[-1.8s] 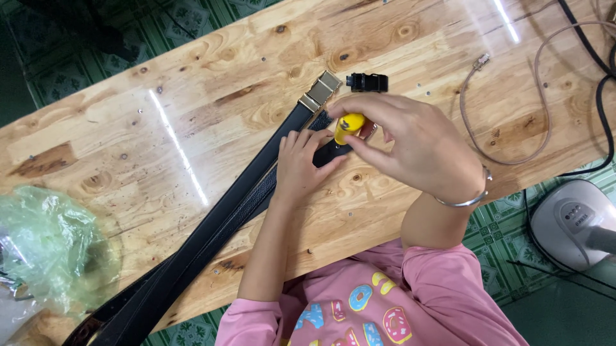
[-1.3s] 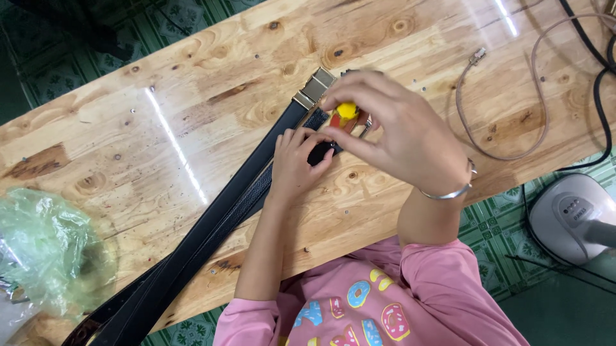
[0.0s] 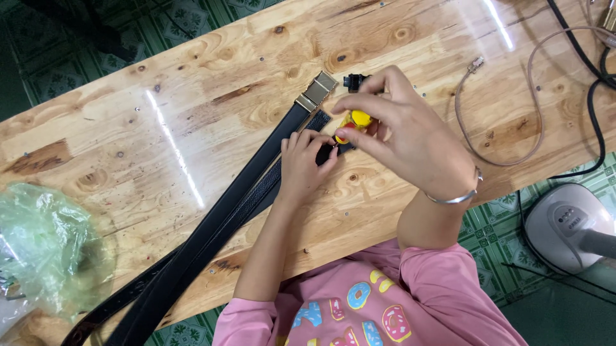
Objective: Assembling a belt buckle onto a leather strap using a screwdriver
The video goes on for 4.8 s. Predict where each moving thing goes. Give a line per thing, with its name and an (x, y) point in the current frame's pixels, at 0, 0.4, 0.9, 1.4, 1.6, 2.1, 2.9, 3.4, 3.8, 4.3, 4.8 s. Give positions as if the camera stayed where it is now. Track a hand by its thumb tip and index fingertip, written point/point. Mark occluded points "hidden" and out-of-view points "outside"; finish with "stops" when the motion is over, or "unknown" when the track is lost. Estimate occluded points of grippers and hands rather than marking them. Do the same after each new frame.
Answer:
yellow and red screwdriver: (352, 126) (350, 126) (344, 126) (343, 130) (337, 131) (341, 132) (343, 127) (339, 123) (343, 128) (348, 131) (340, 130)
right hand: (341, 134)/(334, 110) (339, 135)/(330, 111) (336, 133)/(328, 117) (333, 146)/(324, 120) (336, 141)/(329, 118) (346, 142)/(327, 124) (349, 140)/(325, 115) (341, 136)/(324, 113) (350, 143)/(330, 117) (340, 144)/(337, 130) (336, 142)/(327, 116)

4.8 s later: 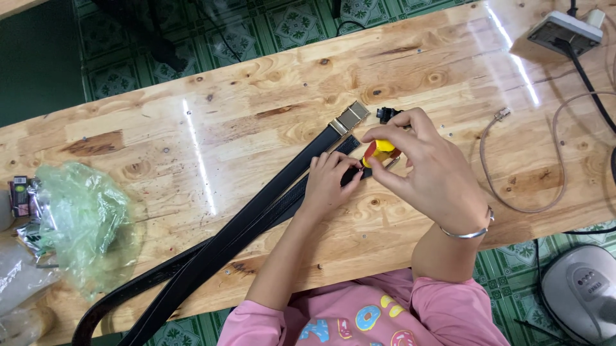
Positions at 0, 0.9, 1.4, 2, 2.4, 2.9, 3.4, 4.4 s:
yellow and red screwdriver: (377, 153) (378, 158) (393, 154) (523, 167) (572, 181) (580, 168) (588, 165) (589, 171)
black leather belt strap: (287, 211) (288, 211) (288, 209) (285, 213) (282, 213) (361, 170) (315, 199) (318, 200)
folded black leather tab: (357, 173) (357, 173) (365, 166) stops
left hand: (361, 173)/(359, 166) (363, 172)/(359, 165) (363, 172)/(356, 169) (362, 174)/(365, 165) (361, 173)/(361, 168) (363, 172)/(353, 168) (352, 165)/(355, 168) (367, 173)/(372, 162)
right hand: (372, 162)/(367, 139) (371, 173)/(368, 153) (367, 164)/(377, 142) (513, 144)/(532, 148) (606, 152)/(583, 160) outside/(610, 149) outside outside/(613, 148)

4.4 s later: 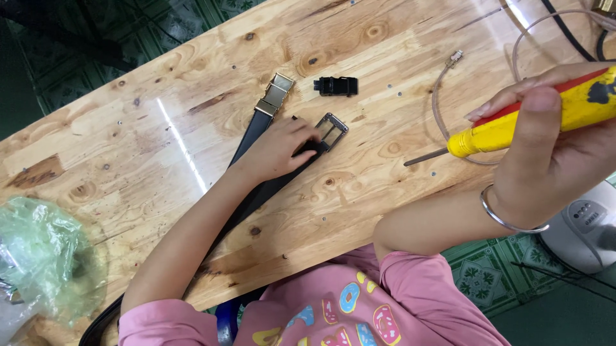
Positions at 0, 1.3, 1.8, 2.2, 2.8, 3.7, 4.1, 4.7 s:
yellow and red screwdriver: (510, 127) (504, 126) (501, 127) (499, 127) (496, 136) (327, 107) (336, 118) (357, 109)
silver pin buckle: (331, 131) (331, 131) (331, 131) (339, 130) (343, 137) (330, 140) (339, 141) (345, 132)
black leather belt strap: (268, 192) (272, 193) (271, 195) (284, 185) (309, 165) (254, 205) (257, 201) (257, 200)
left hand: (316, 153)/(320, 140) (308, 154)/(309, 149) (313, 154)/(315, 151) (333, 136)/(327, 134) (353, 111)/(356, 100) (322, 163)/(303, 147) (321, 157)/(308, 137) (315, 157)/(321, 139)
right hand: (543, 80)/(537, 93) (539, 79)/(531, 95) (538, 78)/(532, 90) (531, 81)/(523, 93) (512, 100)/(512, 99) (308, 126)/(315, 110) (329, 134)/(328, 117) (337, 126)/(334, 112)

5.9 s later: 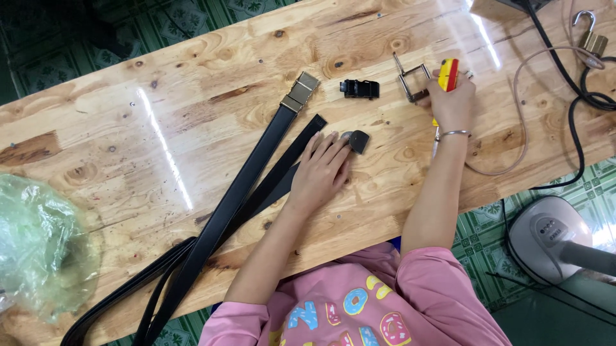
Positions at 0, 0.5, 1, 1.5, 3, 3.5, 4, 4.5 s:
yellow and red screwdriver: (446, 82) (374, 119) (375, 122) (389, 118) (463, 97) (463, 97) (464, 93) (452, 96)
black leather belt strap: (279, 188) (279, 188) (279, 189) (277, 190) (286, 176) stops
folded black leather tab: (356, 141) (354, 136) (355, 140) (360, 133) (443, 72) (447, 68) (449, 64) (423, 80)
left hand: (349, 162)/(351, 146) (347, 161)/(349, 140) (345, 160)/(348, 140) (341, 160)/(348, 133) (380, 127)/(383, 121) (370, 129)/(367, 147) (381, 104)/(396, 99) (347, 134)/(346, 127)
right hand: (428, 83)/(432, 74) (354, 143)/(358, 130) (359, 147)/(363, 132) (368, 146)/(375, 129) (448, 83)/(463, 86) (453, 80)/(465, 82) (455, 76)/(466, 78) (434, 82)/(445, 79)

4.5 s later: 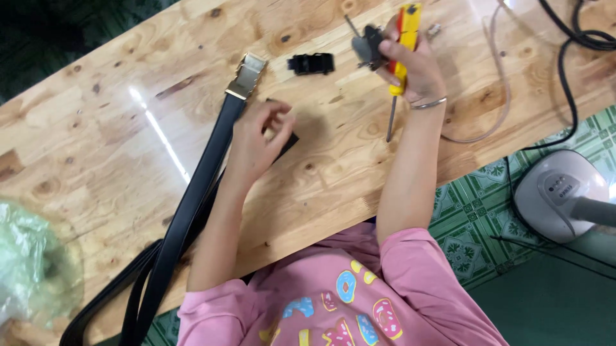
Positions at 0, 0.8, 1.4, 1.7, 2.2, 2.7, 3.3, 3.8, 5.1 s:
yellow and red screwdriver: (402, 60) (267, 116) (248, 117) (241, 115) (246, 101) (214, 110) stops
black leather belt strap: (287, 145) (215, 203) (213, 199) (214, 199) (209, 202) (211, 201) (216, 198) (216, 198) (213, 203)
folded black leather tab: (370, 45) (297, 138) (284, 134) (285, 135) (286, 146) (287, 135) (296, 130) stops
left hand: (291, 119)/(289, 111) (290, 152)/(277, 131) (276, 142)/(268, 126) (278, 143)/(274, 124) (277, 145)/(275, 137) (276, 139)/(272, 132) (284, 145)/(277, 129) (284, 145)/(280, 127) (282, 149)/(276, 119)
right hand: (381, 45)/(395, 40) (300, 131)/(294, 124) (294, 131)/(280, 122) (286, 124)/(276, 115) (277, 101)/(278, 81) (287, 148)/(276, 128) (293, 128)/(285, 117) (293, 125)/(283, 122) (293, 130)/(286, 124)

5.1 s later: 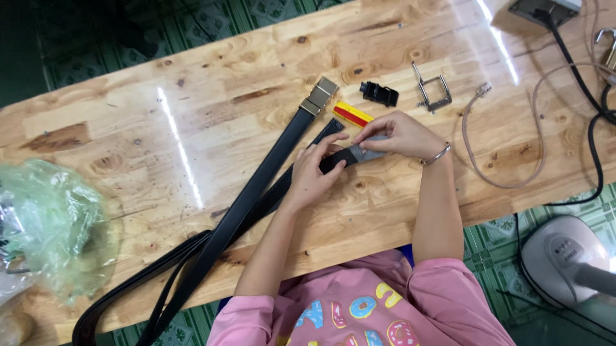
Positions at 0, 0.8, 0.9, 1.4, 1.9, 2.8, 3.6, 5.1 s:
black leather belt strap: (275, 202) (274, 197) (274, 198) (280, 195) (282, 195) (259, 209) (258, 205) (261, 202)
folded black leather tab: (366, 151) (365, 148) (357, 157) (362, 162) (361, 160) (335, 162) (334, 159) (327, 158)
left hand: (345, 164)/(346, 137) (349, 158)/(346, 137) (347, 157)/(347, 140) (351, 156)/(355, 149) (351, 156)/(354, 150) (330, 157)/(331, 147) (332, 155)/(330, 142) (328, 154)/(325, 140)
right hand: (360, 149)/(354, 143) (363, 133)/(357, 121) (392, 100)/(390, 95) (446, 87)/(435, 79) (422, 103)/(424, 99) (338, 151)/(333, 142) (335, 149)/(331, 127) (332, 149)/(334, 132)

